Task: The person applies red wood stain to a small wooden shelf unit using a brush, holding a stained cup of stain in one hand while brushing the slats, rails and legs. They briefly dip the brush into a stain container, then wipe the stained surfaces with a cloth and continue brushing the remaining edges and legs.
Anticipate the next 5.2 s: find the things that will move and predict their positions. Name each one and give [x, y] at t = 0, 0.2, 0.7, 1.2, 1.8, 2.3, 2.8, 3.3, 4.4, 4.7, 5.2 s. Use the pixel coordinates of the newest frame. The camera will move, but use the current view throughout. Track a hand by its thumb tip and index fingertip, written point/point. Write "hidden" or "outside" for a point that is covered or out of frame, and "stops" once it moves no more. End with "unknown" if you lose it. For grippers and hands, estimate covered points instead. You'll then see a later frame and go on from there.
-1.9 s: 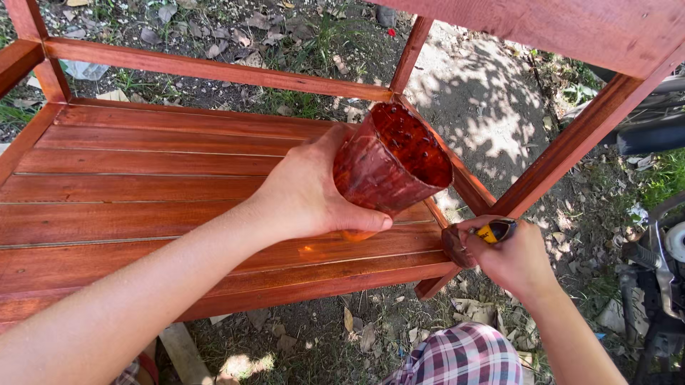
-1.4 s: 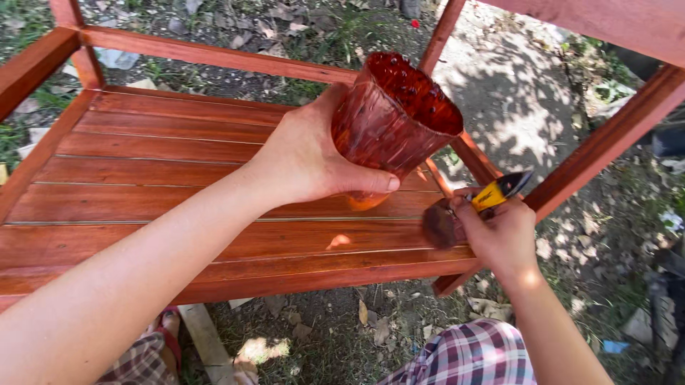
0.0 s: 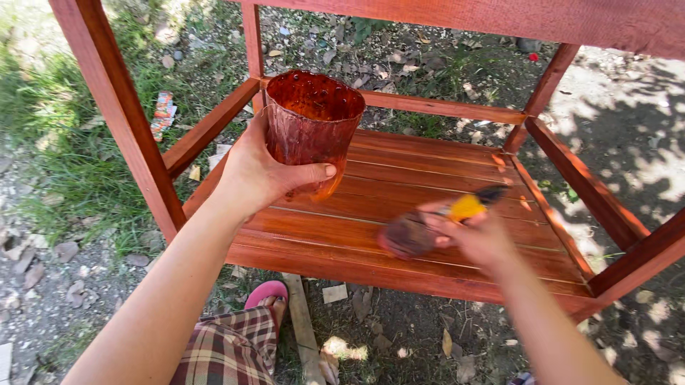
red-stained plastic cup: [310, 130] [273, 117] [210, 126] [219, 110] [241, 112] [234, 120] [257, 130] [276, 141] [265, 148] [268, 148] [275, 138]
paintbrush with yellow and black handle: [444, 219] [333, 189] [307, 198] [265, 170] [282, 141] [354, 158] [429, 167] [427, 162] [425, 167] [397, 159] [412, 179]
left hand: [331, 171]/[292, 106] [302, 154]/[257, 94] [240, 155]/[195, 112] [248, 145]/[190, 99] [263, 154]/[210, 102] [257, 161]/[204, 110] [276, 167]/[229, 111] [288, 179]/[247, 130] [279, 183]/[236, 133] [279, 184]/[237, 133] [286, 179]/[243, 125]
right hand: [432, 221]/[427, 211] [319, 188]/[320, 181] [294, 202]/[291, 193] [237, 171]/[240, 174] [255, 146]/[249, 133] [340, 153]/[340, 156] [418, 164]/[424, 165] [429, 184]/[440, 190] [415, 165]/[416, 163] [386, 166]/[379, 151] [399, 188]/[391, 169]

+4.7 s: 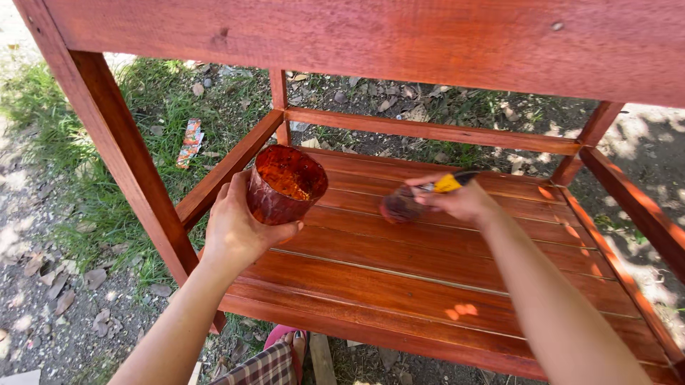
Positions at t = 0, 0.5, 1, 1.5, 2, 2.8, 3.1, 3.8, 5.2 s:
red-stained plastic cup: [286, 187] [293, 178] [303, 171] [289, 248] [287, 381] outside outside hidden hidden
paintbrush with yellow and black handle: [428, 192] [446, 219] [392, 212] [436, 277] outside outside outside hidden hidden
left hand: [297, 228]/[254, 171] [305, 223]/[259, 164] [314, 206]/[271, 161] [323, 278]/[267, 238] outside/[257, 351] outside outside unknown
right hand: [416, 200]/[408, 182] [431, 227]/[422, 206] [378, 221]/[363, 207] [439, 291]/[430, 259] outside/[589, 369] outside outside unknown

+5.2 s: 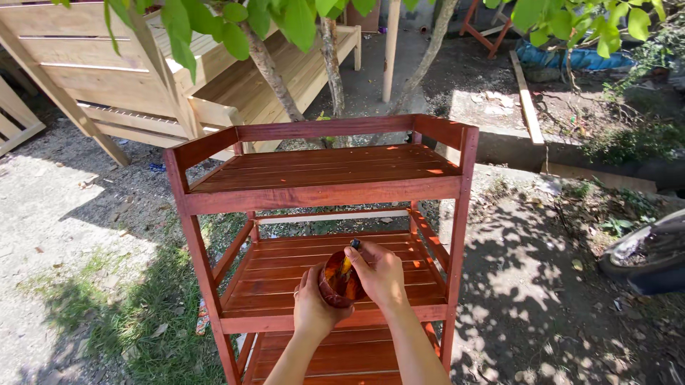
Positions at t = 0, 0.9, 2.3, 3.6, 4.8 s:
red-stained plastic cup: [340, 280] outside hidden hidden hidden
paintbrush with yellow and black handle: [347, 265] outside hidden hidden hidden
left hand: [349, 306]/[326, 265] outside unknown
right hand: [349, 251]/[354, 250] outside unknown

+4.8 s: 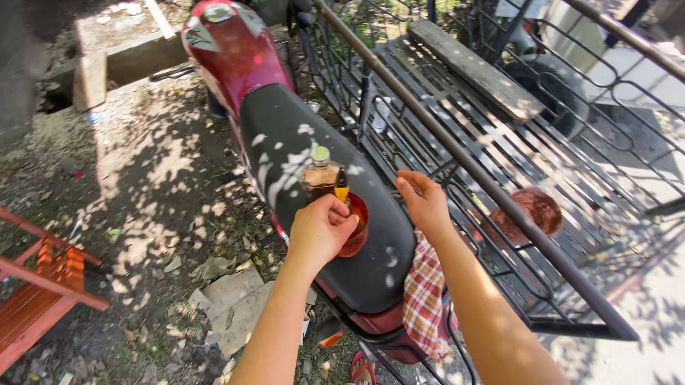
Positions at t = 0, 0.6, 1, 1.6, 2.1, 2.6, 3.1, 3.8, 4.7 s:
brown stain-soaked cloth: hidden [518, 227] [518, 227] [493, 245] [520, 221] [530, 212] [535, 214] [528, 217] [518, 222]
left hand: [354, 220]/[341, 217] [506, 191]/[506, 185] [516, 217]/[512, 216] [484, 245]/[482, 247] [503, 225]/[501, 219] [526, 197]/[521, 197] [523, 243]/[507, 206] [518, 226]/[515, 207] [518, 203]/[498, 211]
right hand: [400, 183]/[400, 176] [590, 212]/[589, 208] [548, 238]/[547, 232] [533, 242]/[531, 234] [518, 242]/[518, 227] [521, 236]/[524, 221] [542, 218]/[539, 209] [541, 208]/[518, 212] [525, 213]/[524, 220]

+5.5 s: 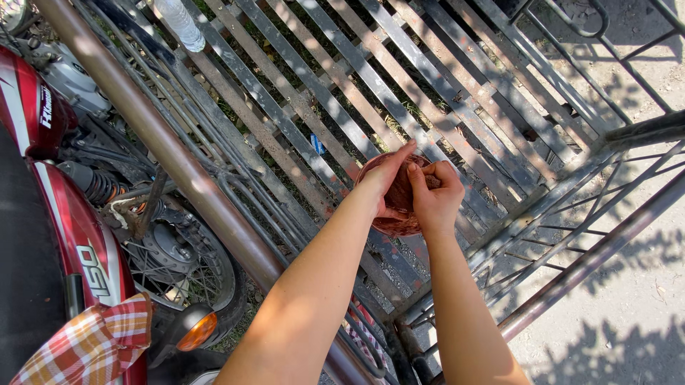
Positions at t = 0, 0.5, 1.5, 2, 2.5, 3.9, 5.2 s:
brown stain-soaked cloth: [402, 188] [420, 182] [403, 182] [414, 186] [429, 177] [412, 186] [423, 182]
left hand: [410, 148]/[401, 168] [417, 157]/[402, 152] [400, 153]/[418, 162] [419, 144]/[433, 156] [417, 148]/[403, 155] [416, 157]/[430, 160] [411, 157]/[410, 164]
right hand: [413, 168]/[423, 180] [449, 152]/[410, 161] [413, 157]/[432, 171] [436, 164]/[449, 176] [486, 150]/[434, 155] [406, 176]/[419, 178] [448, 128]/[428, 141]

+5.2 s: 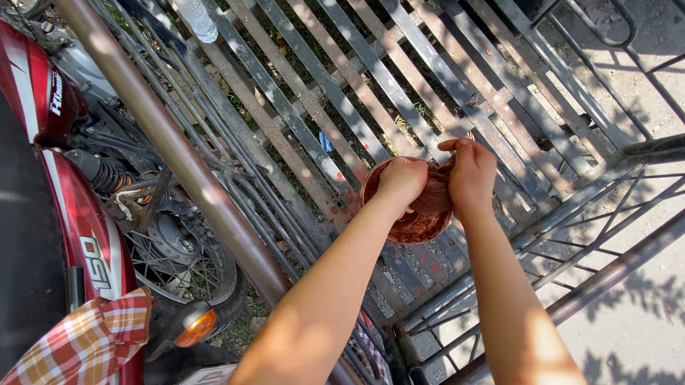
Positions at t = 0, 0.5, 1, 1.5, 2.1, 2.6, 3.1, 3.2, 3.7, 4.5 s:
brown stain-soaked cloth: [433, 190] [456, 201] [437, 257] outside outside outside outside outside outside outside
left hand: [422, 164]/[421, 170] [427, 206]/[411, 187] [414, 265]/[403, 239] outside outside outside outside outside outside outside
right hand: [463, 137]/[441, 149] [497, 185]/[470, 176] [481, 259]/[483, 239] outside outside outside outside outside outside outside

